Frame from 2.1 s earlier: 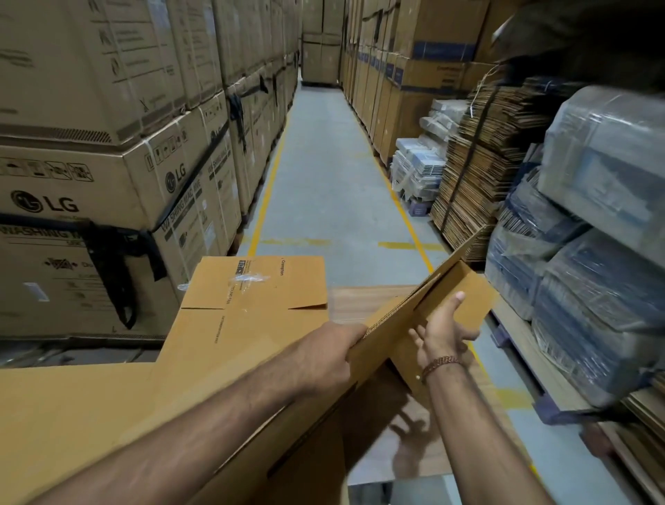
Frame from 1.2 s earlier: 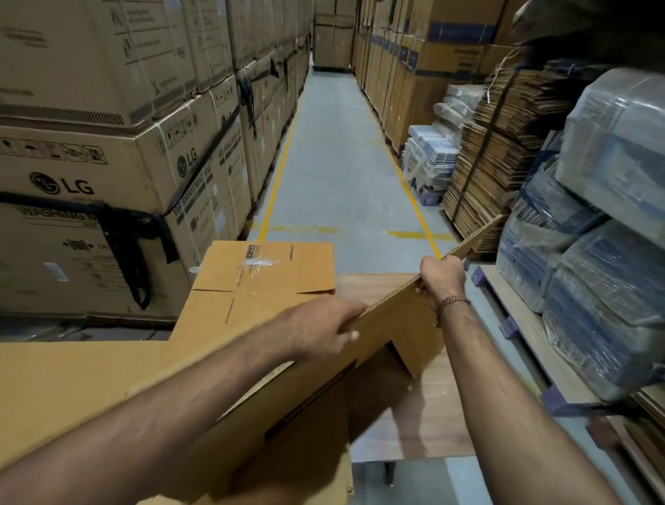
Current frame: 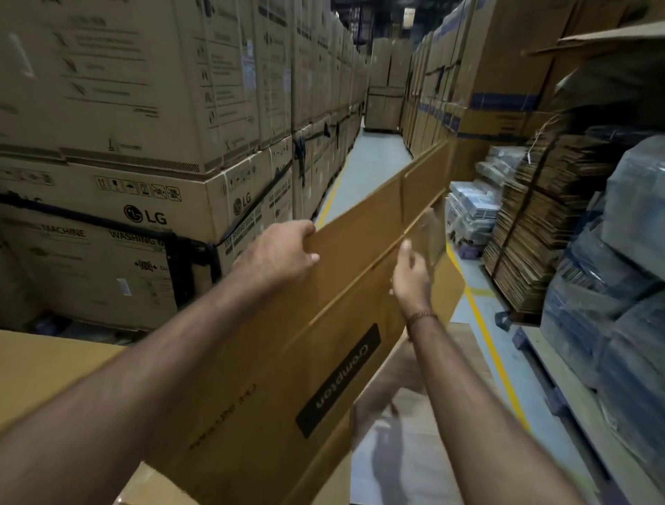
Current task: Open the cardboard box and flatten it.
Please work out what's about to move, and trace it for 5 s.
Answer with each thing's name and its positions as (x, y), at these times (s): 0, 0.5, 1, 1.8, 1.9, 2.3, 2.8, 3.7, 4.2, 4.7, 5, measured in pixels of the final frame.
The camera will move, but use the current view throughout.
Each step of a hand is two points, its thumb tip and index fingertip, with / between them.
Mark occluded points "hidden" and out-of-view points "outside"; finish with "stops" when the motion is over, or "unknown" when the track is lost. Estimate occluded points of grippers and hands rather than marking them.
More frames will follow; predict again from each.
Crompton ceiling fan cardboard box with clear tape: (306, 349) (297, 315) (259, 369) (259, 388) (261, 388) (262, 385) (266, 384) (272, 381) (292, 384) (290, 385) (284, 377)
left hand: (321, 252)/(319, 232) (240, 255)/(240, 243) (192, 327)/(188, 321) (197, 369)/(189, 365) (196, 371)/(187, 369) (202, 377)/(186, 376) (212, 372)/(189, 366) (216, 367)/(200, 364) (234, 374)/(216, 363) (236, 363)/(223, 365) (229, 354)/(219, 355)
right hand: (410, 237)/(403, 253) (393, 350)/(363, 359) (344, 372)/(345, 380) (331, 404)/(339, 418) (331, 406)/(344, 421) (320, 404)/(347, 404) (326, 378)/(353, 395) (332, 380)/(345, 390) (351, 386)/(373, 396) (350, 384)/(364, 391) (346, 372)/(357, 378)

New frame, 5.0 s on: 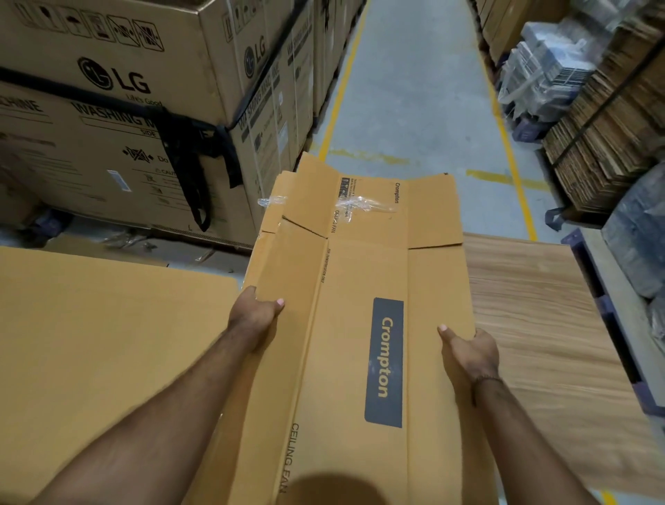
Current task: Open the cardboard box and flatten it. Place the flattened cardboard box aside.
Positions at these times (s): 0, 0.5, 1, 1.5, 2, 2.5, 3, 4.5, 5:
Crompton ceiling fan cardboard box with clear tape: (359, 331) (343, 360) hidden hidden hidden outside outside hidden hidden
flattened Crompton box with white label: (265, 239) (265, 239) (265, 239) hidden hidden hidden hidden (330, 335) (333, 332)
left hand: (281, 299)/(267, 298) (214, 290)/(194, 289) outside unknown
right hand: (441, 328)/(454, 334) (430, 283)/(442, 290) (275, 382)/(301, 344) outside outside outside outside (345, 357)/(353, 335) (391, 356)/(429, 357)

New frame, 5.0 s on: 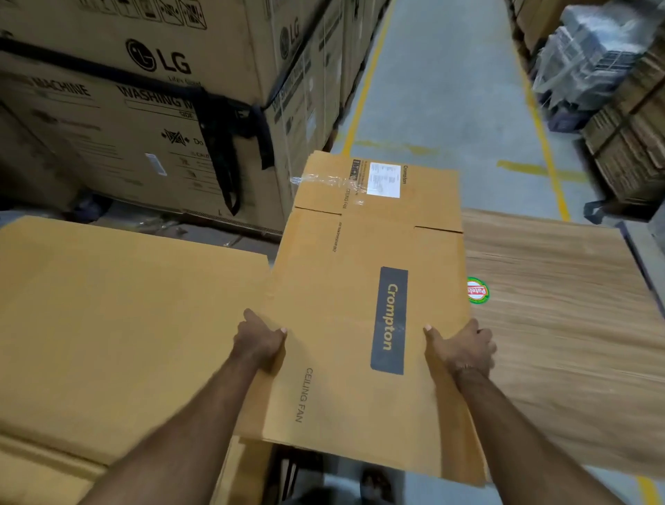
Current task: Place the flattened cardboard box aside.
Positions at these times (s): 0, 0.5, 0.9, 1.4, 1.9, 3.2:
flattened Crompton box with white label: (366, 307) (366, 302) (378, 309) (386, 345) outside hidden
left hand: (285, 330)/(252, 321) (287, 315)/(267, 330) (277, 307)/(262, 327) (249, 333)/(232, 352) (32, 487)/outside outside
right hand: (428, 329)/(468, 333) (444, 306)/(474, 329) (450, 304)/(467, 325) (448, 307)/(452, 312) (341, 282)/(360, 280) outside

